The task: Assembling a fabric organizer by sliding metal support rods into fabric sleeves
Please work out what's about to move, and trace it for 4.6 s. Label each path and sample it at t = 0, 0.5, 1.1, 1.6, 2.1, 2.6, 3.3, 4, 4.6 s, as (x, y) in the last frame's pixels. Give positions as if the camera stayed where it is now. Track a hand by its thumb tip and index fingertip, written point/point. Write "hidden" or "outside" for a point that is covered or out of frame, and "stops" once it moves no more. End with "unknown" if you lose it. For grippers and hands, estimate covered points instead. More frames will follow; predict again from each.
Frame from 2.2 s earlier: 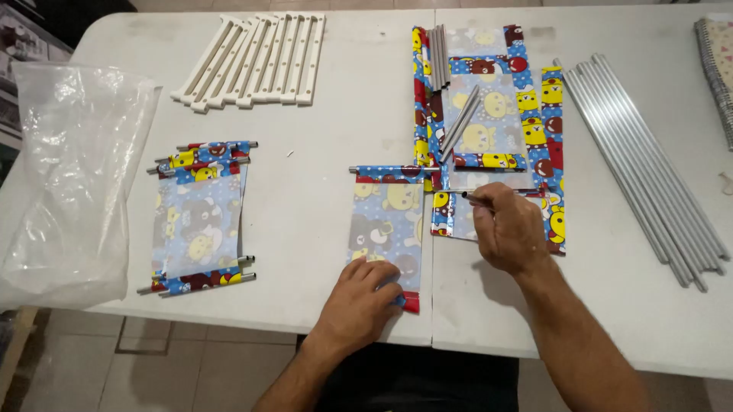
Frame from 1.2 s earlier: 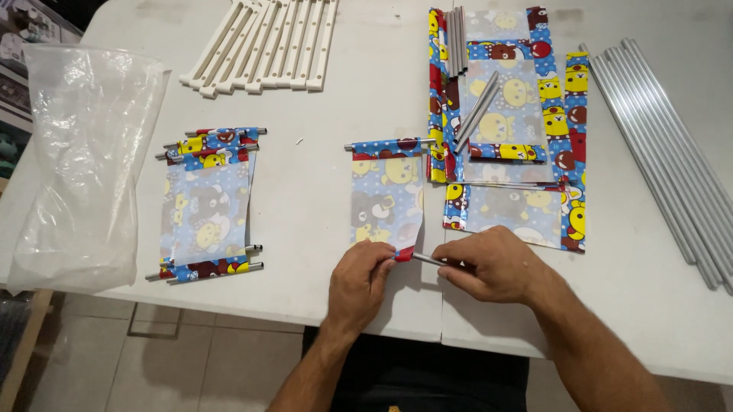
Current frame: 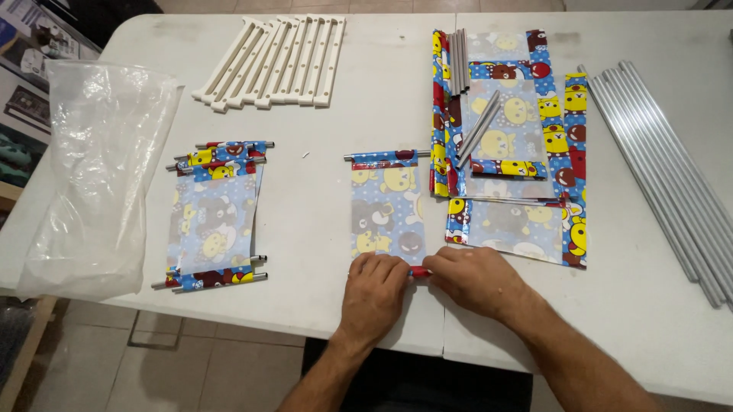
small fabric panel with bear print: (387, 213) (368, 204) (232, 218) (250, 226) (237, 221) (196, 218) stops
short metal rod: (389, 258) (359, 251) (194, 265) (203, 280) (198, 276) (193, 273) stops
short metal rod: (478, 125) (478, 125) (478, 125) (478, 125) (478, 125) (478, 125) (478, 125) (480, 126) (618, 167)
short metal rod: (480, 134) (480, 134) (480, 134) (480, 134) (480, 134) (480, 134) (480, 134) (486, 130) (617, 180)
left hand: (407, 270)/(405, 273) (366, 254)/(372, 248) (190, 286)/(212, 279) (264, 182)/(287, 168) (235, 199)/(243, 173) (378, 198)/(380, 199) (536, 209)/(520, 209) (474, 157)/(466, 149) (502, 181)/(504, 161)
right hand: (434, 278)/(433, 270) (449, 243)/(455, 225) (443, 256)/(445, 244) (448, 249)/(449, 242) (443, 248)/(452, 252) (455, 227)/(456, 227) (470, 214)/(472, 214) (506, 189)/(509, 191) (615, 161)/(599, 165)

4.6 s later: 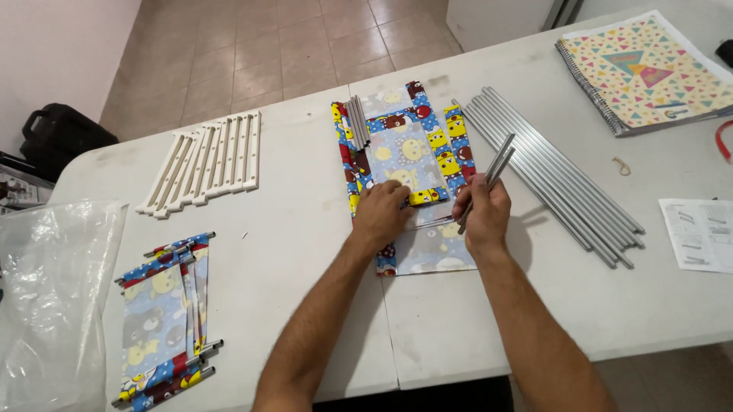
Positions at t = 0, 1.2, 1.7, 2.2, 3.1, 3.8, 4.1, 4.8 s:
small fabric panel with yellow bear print: (407, 160) (385, 297) (332, 328) (328, 333) (353, 326) (355, 325) (349, 320) (331, 309)
short metal rod: (487, 179) (412, 199) (372, 240) (376, 246) (372, 244) (369, 245) (344, 247) (306, 247)
short metal rod: (488, 189) (425, 203) (372, 245) (384, 245) (388, 250) (386, 248) (382, 247) (390, 232)
left hand: (414, 212)/(410, 195) (372, 229)/(376, 220) (323, 243)/(339, 245) (325, 244)/(340, 246) (348, 255)/(346, 246) (357, 251)/(356, 248) (351, 247)/(349, 243) (329, 240)/(324, 231)
right hand: (480, 175)/(471, 181) (417, 207)/(420, 205) (383, 242)/(379, 242) (388, 245)/(383, 240) (394, 240)/(383, 234) (385, 241)/(380, 237) (377, 248)/(370, 234) (388, 236)/(385, 223)

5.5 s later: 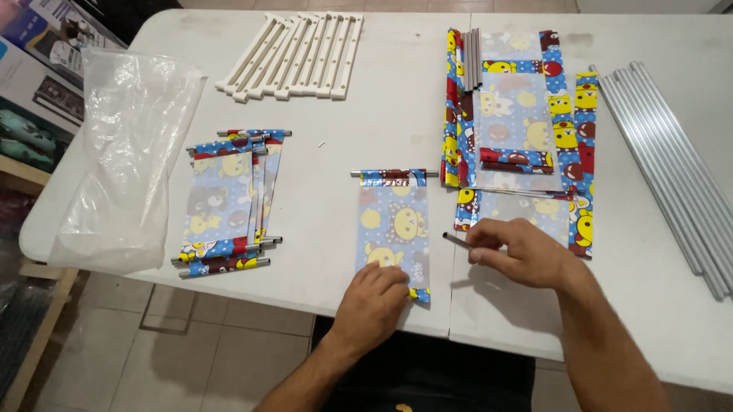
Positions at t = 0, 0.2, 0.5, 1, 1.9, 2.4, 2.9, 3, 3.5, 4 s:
small fabric panel with yellow bear print: (392, 235) (391, 220) (384, 216) (383, 217) (368, 210) (357, 186) (239, 194) (238, 196) (214, 193) (238, 179)
short metal rod: (394, 174) (392, 168) (382, 164) (377, 164) (357, 157) (388, 145) (277, 151) (275, 148) (274, 140) hidden
short metal rod: (467, 244) (455, 272) (446, 275) (437, 270) (417, 261) (323, 222) (199, 239) (200, 240) (210, 236) hidden
left hand: (408, 296)/(405, 293) (398, 277)/(397, 276) (394, 273)/(395, 273) (401, 275)/(398, 275) (402, 265)/(397, 261) (357, 246)/(353, 241) (213, 253)/(222, 250) (207, 251)/(221, 249) (284, 148)/(292, 148) (254, 115)/(262, 100)
right hand: (472, 255)/(469, 251) (462, 281)/(454, 274) (454, 285)/(448, 281) (454, 274)/(444, 267) (440, 262)/(433, 249) (427, 272)/(414, 245) (423, 275)/(416, 252) (424, 275)/(415, 253) (428, 269)/(423, 248) (425, 263)/(420, 255)

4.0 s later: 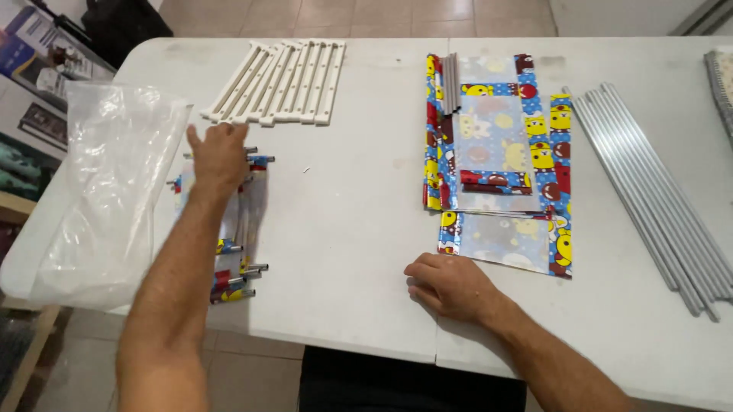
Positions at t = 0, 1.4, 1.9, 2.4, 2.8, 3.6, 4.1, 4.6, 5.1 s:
small fabric panel with yellow bear print: (225, 212) (208, 198) stops
small fabric panel with rabbit print: (494, 137) (494, 137) (495, 135) (485, 135) (490, 135) (421, 284) (421, 304) (432, 302) (398, 284)
bunch of short metal rods: (450, 84) (520, 87) (616, 195) (608, 188) (594, 184) (565, 184) (512, 196) (481, 206) (463, 219)
short metal rod: hidden hidden hidden hidden hidden (540, 163) (487, 184) (463, 194) (450, 213)
left hand: (239, 147)/(247, 132) (493, 129)/(503, 105) (501, 180)/(503, 158) (458, 167)/(471, 158) (475, 187)/(484, 178) (411, 313)/(411, 298) (411, 244)/(402, 220) (399, 237)/(399, 219) (392, 222)/(406, 205)
right hand: (412, 288)/(407, 280) (515, 187)/(528, 172) (614, 179)/(591, 177) (598, 174)/(579, 171) (585, 172)/(566, 172) (545, 178)/(538, 181) (503, 207)/(497, 197) (479, 218)/(474, 206) (467, 229)/(461, 216)

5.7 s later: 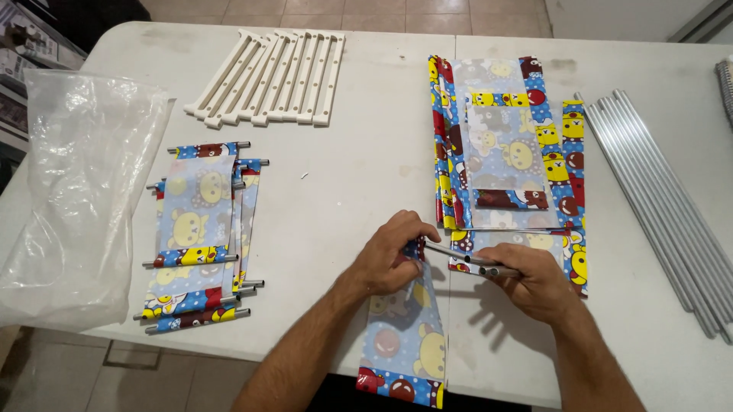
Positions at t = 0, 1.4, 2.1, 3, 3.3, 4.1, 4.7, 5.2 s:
small fabric panel with rabbit print: (404, 326) (390, 325) (397, 324) (407, 326) (378, 284) (373, 279) (376, 279) (386, 278)
bunch of short metal rods: (487, 267) (486, 273) (478, 284) (461, 265) (479, 249) (486, 276) (490, 329) (459, 343)
short metal rod: (456, 254) (457, 256) (457, 256) (402, 245) (364, 211) (370, 216) (377, 218) (400, 229)
short metal rod: hidden hidden hidden hidden hidden (456, 285) (459, 334) (431, 343)
left hand: (418, 269)/(439, 242) (419, 260)/(439, 248) (437, 246)/(443, 245) (446, 249)/(452, 247) (395, 210)/(400, 212) (389, 344)/(392, 345) (393, 346)/(391, 341) (378, 335)/(382, 332)
right hand: (483, 264)/(476, 261) (496, 264)/(479, 257) (497, 269)/(482, 261) (467, 261)/(459, 242) (481, 255)/(485, 252) (489, 293)/(484, 292) (492, 349)/(479, 341) (457, 358)/(460, 362)

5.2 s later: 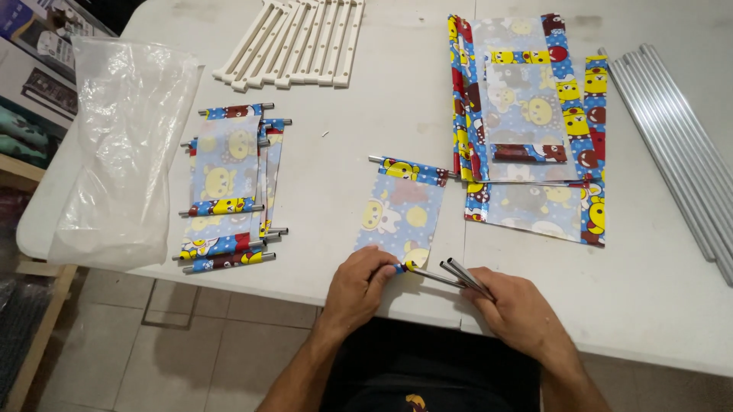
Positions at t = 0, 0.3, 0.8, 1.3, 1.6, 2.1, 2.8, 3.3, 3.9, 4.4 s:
bunch of short metal rods: (470, 279) (471, 281) (472, 281) (472, 283) (471, 283) (467, 288) (457, 278) (450, 265) (476, 253) (578, 257)
short metal rod: (442, 279) (443, 280) (443, 276) (442, 278) (442, 280) (436, 281) (444, 279) (432, 277) (369, 280) (372, 282)
left hand: (392, 265)/(396, 265) (399, 273)/(400, 262) (397, 269)/(400, 260) (399, 270)/(401, 259) (400, 271)/(402, 258) (410, 276)/(407, 271) (423, 283)/(405, 282) (421, 281)/(414, 275) (403, 286)/(404, 282) (377, 160)/(384, 153)
right hand: (467, 292)/(470, 297) (467, 292)/(465, 291) (465, 294)/(461, 280) (465, 296)/(461, 284) (464, 297)/(461, 287) (479, 301)/(463, 282) (483, 284)/(464, 274) (463, 272)/(458, 263) (486, 271)/(462, 259) (554, 248)/(553, 248)

